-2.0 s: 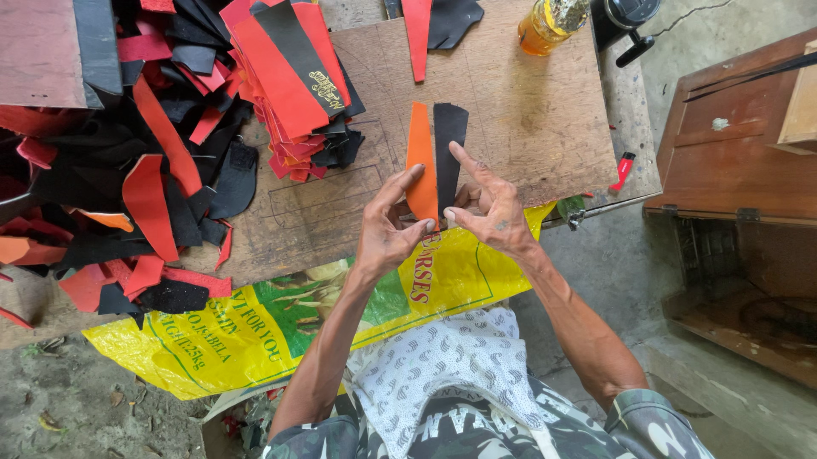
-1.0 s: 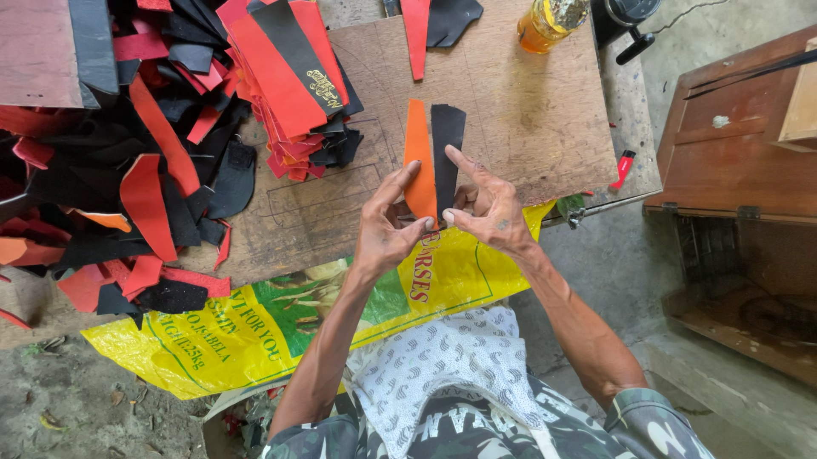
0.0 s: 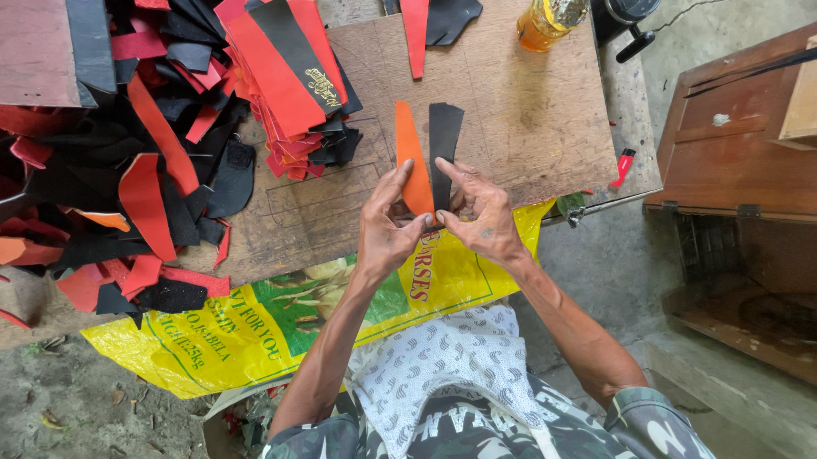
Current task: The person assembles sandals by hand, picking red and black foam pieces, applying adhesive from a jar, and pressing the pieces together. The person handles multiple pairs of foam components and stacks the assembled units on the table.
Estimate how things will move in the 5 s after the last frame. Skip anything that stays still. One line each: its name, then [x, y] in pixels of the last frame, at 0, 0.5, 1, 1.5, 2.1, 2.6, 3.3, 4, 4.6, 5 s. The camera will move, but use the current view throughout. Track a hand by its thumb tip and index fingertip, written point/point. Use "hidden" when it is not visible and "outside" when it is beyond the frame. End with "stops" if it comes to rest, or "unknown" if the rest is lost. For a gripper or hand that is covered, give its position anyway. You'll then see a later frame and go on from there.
orange foam strip: [412, 162] [409, 163] [409, 162] [411, 164] [407, 165] [409, 168] [412, 181] [412, 186] [410, 185] [406, 180]
black foam strip: [443, 153] [444, 156] [445, 158] [445, 156] [440, 160] [440, 161] [444, 171] [439, 175] [445, 171] [447, 167]
left hand: [426, 217]/[409, 159] [428, 216]/[406, 158] [427, 211]/[406, 157] [426, 212]/[407, 158] [417, 201]/[401, 163] [419, 203]/[403, 165] stops
right hand: [442, 216]/[442, 160] [441, 212]/[443, 158] [440, 213]/[443, 160] [439, 214]/[442, 164] [438, 210]/[438, 164] [438, 214]/[437, 166] [439, 214]/[433, 180] [439, 217]/[433, 184] [441, 213]/[438, 177] [442, 213]/[440, 172]

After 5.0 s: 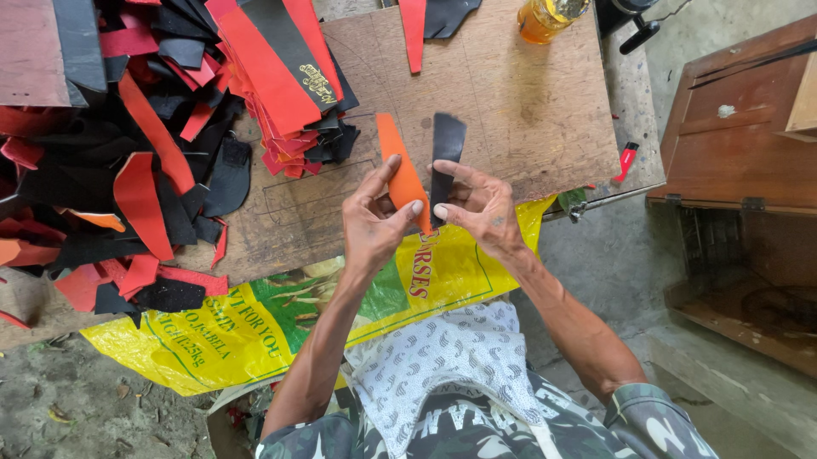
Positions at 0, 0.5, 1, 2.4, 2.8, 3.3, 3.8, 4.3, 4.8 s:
orange foam strip: [403, 175] [406, 176] [406, 172] [416, 179] [414, 181] [415, 185] [417, 189] [421, 192] [420, 196]
black foam strip: [446, 162] [469, 153] [451, 159] [448, 166] [446, 170] [444, 172] [445, 178] [449, 184] [446, 191]
left hand: [419, 204]/[396, 155] [428, 209]/[394, 152] [427, 210]/[394, 151] [429, 211]/[411, 159] [427, 205]/[410, 161] [427, 209]/[412, 166] [424, 206]/[414, 172] [428, 208]/[421, 173] [429, 208]/[422, 174]

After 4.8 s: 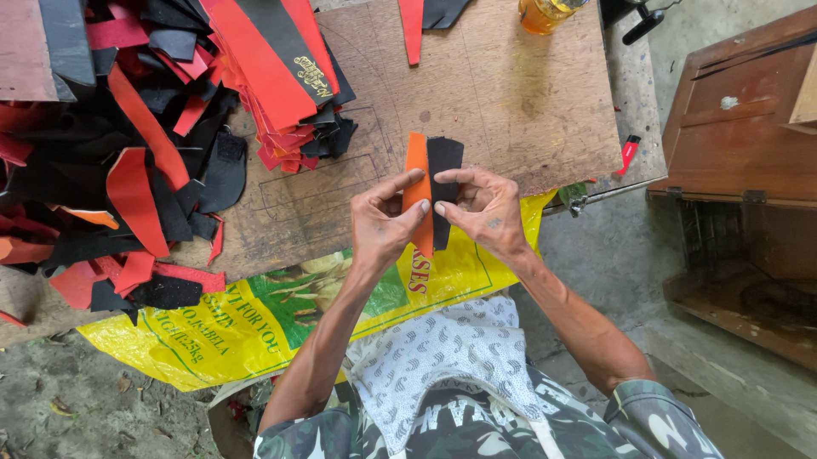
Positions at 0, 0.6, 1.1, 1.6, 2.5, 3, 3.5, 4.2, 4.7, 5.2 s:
orange foam strip: [417, 193] [419, 202] [420, 204] [419, 205] [420, 214] [419, 217] [420, 225] [419, 218] [420, 219] [423, 212]
black foam strip: [444, 187] [446, 194] [446, 195] [443, 200] [445, 208] [446, 210] [446, 218] [444, 212] stops
left hand: [427, 204]/[420, 171] [423, 201]/[417, 175] [423, 202]/[418, 174] [424, 201]/[418, 172] [424, 203]/[418, 174] [422, 199]/[416, 174] [424, 201]/[418, 175] [421, 189]/[416, 176] stops
right hand: [440, 206]/[439, 177] [441, 204]/[441, 178] [441, 205]/[440, 179] [441, 206]/[440, 177] [443, 204]/[439, 178] [442, 198]/[442, 174] [440, 197]/[440, 171] [444, 187]/[446, 170] [443, 185]/[443, 171] [448, 180]/[443, 165]

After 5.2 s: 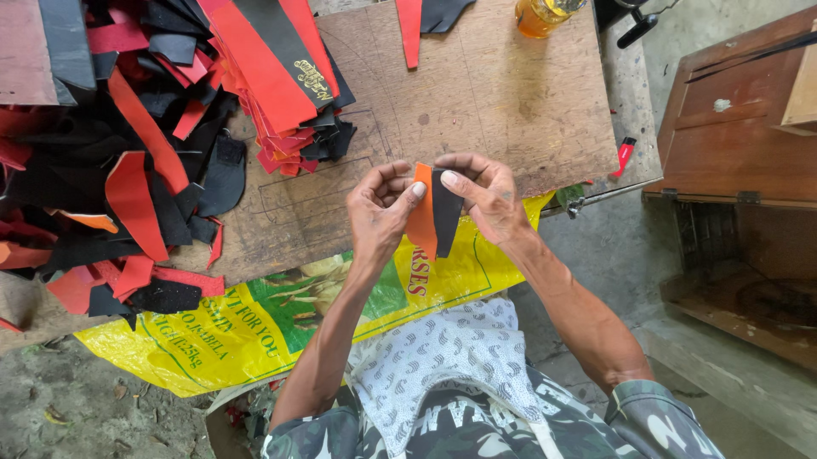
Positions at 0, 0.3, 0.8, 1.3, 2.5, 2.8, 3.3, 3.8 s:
orange foam strip: [423, 213] [426, 222] [425, 215] [424, 209] [410, 165] [404, 163] [409, 169] [411, 168]
black foam strip: [447, 209] [448, 214] [448, 204] [446, 195] [432, 148] [426, 146] [431, 155] [434, 153]
left hand: [420, 188]/[409, 169] [422, 186]/[409, 176] [418, 185]/[398, 163] [414, 181]/[396, 158] [417, 166]/[407, 135] [423, 172]/[401, 128] [422, 192]/[403, 128] [422, 194]/[406, 131]
right hand: [448, 181]/[443, 166] [432, 182]/[438, 186] [435, 183]/[427, 176] [436, 191]/[427, 182] [436, 193]/[429, 192] [433, 202]/[429, 203] [443, 199]/[437, 208] [442, 193]/[437, 198]

